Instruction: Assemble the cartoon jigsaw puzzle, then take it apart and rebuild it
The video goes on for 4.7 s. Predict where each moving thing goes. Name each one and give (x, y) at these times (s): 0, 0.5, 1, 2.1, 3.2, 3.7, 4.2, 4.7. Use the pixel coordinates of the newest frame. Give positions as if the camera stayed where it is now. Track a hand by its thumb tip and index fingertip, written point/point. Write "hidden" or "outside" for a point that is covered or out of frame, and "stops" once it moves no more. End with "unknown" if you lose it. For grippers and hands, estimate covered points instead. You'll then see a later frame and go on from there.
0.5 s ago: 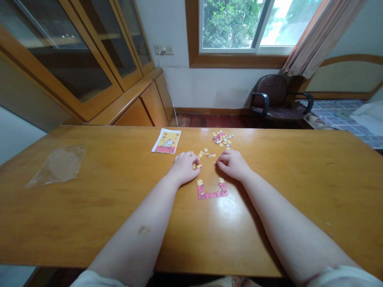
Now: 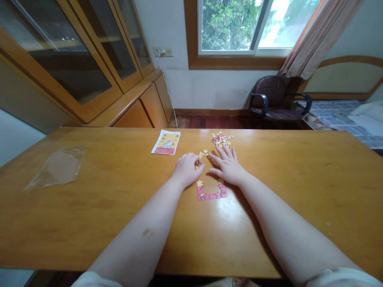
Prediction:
yellow jigsaw piece: (208, 156) (207, 162) (210, 173) (211, 172) (212, 171) stops
left hand: (202, 165)/(199, 165) (207, 170)/(207, 169) (207, 174)/(210, 174) (209, 175)/(208, 172) (207, 174)/(209, 175) (207, 174)/(209, 175) (208, 176)/(213, 173) (209, 176)/(213, 173)
right hand: (209, 170)/(209, 154) (209, 170)/(206, 160) (214, 171)/(208, 170) (217, 162)/(219, 166) (214, 165)/(216, 163) (215, 167)/(215, 166) (213, 164)/(211, 164) (213, 166)/(211, 166)

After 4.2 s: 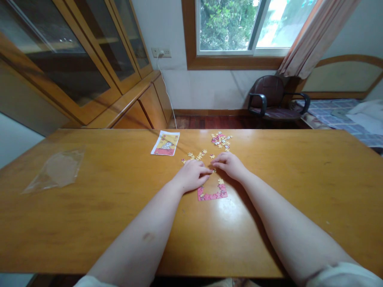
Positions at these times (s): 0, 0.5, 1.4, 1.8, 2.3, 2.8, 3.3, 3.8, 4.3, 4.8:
yellow jigsaw piece: (212, 156) (212, 156) (212, 156) (212, 156) hidden hidden hidden hidden (216, 156) (218, 163)
left hand: (208, 176)/(213, 173) (209, 176)/(213, 173) (209, 176)/(212, 173) (207, 171)/(209, 167) (213, 184)/(218, 170) (209, 177)/(214, 166) (210, 178)/(214, 167) (211, 179)/(214, 167) (211, 175)/(213, 168) (209, 174)/(212, 167)
right hand: (213, 164)/(211, 164) (212, 166)/(211, 167) (213, 167)/(213, 166) (213, 163)/(214, 164) (213, 161)/(212, 156) (213, 163)/(211, 155) (212, 161)/(211, 155) (201, 146)/(200, 148) (215, 156)/(214, 156) (218, 164)/(221, 163)

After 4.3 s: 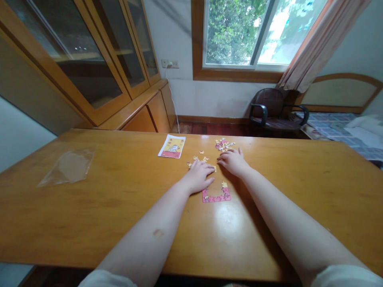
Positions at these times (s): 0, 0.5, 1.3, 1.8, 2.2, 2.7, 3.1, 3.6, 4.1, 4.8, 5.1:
yellow jigsaw piece: (219, 161) (221, 168) (215, 175) (214, 175) (214, 176) (215, 174) (214, 175) (215, 174) stops
left hand: (214, 179)/(217, 172) (213, 178)/(215, 172) (213, 178)/(216, 172) (213, 178)/(218, 169) (212, 178)/(216, 172) (212, 178)/(213, 177) (212, 178)/(215, 175) (212, 178)/(215, 175) (196, 163)/(198, 161) (193, 165)/(194, 165) (196, 168)/(194, 169)
right hand: (218, 161)/(217, 162) (222, 169)/(224, 168) (218, 177)/(219, 174) (217, 175)/(219, 174) (216, 179)/(217, 177) (216, 177)/(218, 175) (217, 176)/(218, 175) (219, 175)/(216, 176) (219, 173)/(217, 175) (220, 169)/(218, 171) (220, 169)/(218, 171)

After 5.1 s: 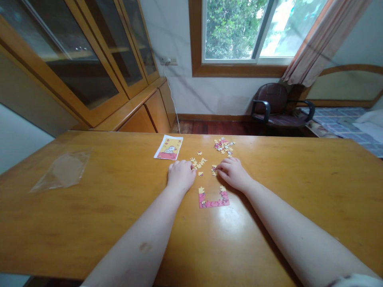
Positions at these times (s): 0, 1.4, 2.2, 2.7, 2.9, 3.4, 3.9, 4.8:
yellow jigsaw piece: (193, 167) (210, 172) (214, 176) stops
left hand: (194, 170)/(192, 170) (209, 176)/(209, 173) (209, 180)/(212, 173) (210, 182)/(214, 173) (210, 182)/(214, 174) (210, 180)/(214, 174) (210, 181)/(215, 175) (211, 181)/(214, 178)
right hand: (219, 170)/(217, 172) (214, 177)/(212, 172) (217, 178)/(218, 176) (217, 179)/(217, 176) (216, 180)/(217, 179) (218, 176)/(219, 176) stops

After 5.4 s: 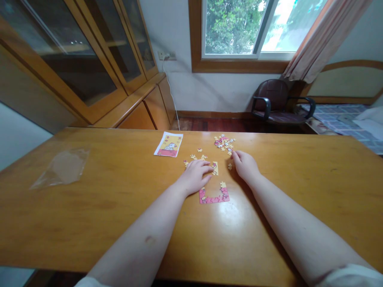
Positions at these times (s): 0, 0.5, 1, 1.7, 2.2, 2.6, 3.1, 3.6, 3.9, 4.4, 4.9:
left hand: (210, 176)/(214, 172) (180, 161)/(185, 156) (181, 162)/(186, 157) (181, 161)/(187, 155) (180, 162)/(186, 158) (181, 163)/(188, 159) (184, 162)/(186, 161) (185, 162)/(186, 160) stops
right hand: (233, 152)/(232, 161) (227, 156)/(231, 166) (226, 157)/(231, 166) (217, 172)/(215, 167) (215, 172)/(214, 166) (217, 168)/(216, 165) stops

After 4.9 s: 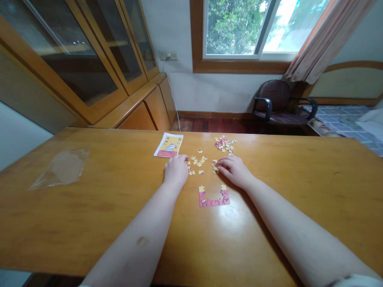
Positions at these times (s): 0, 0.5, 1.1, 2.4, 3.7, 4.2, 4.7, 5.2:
yellow jigsaw piece: hidden hidden hidden (188, 162) (188, 162) (187, 164) (190, 161) (212, 174)
left hand: (184, 162)/(188, 159) (185, 162)/(189, 160) (185, 163)/(189, 160) (181, 162)/(184, 160) (185, 163)/(185, 161) (185, 166)/(183, 166) (188, 163)/(190, 163) (212, 179)/(211, 177)
right hand: (218, 167)/(217, 167) (221, 164)/(218, 165) (220, 165)/(217, 165) (221, 162)/(219, 164) (221, 163)/(219, 165) (221, 163)/(219, 165) (220, 164)/(218, 166) (215, 175)/(216, 177)

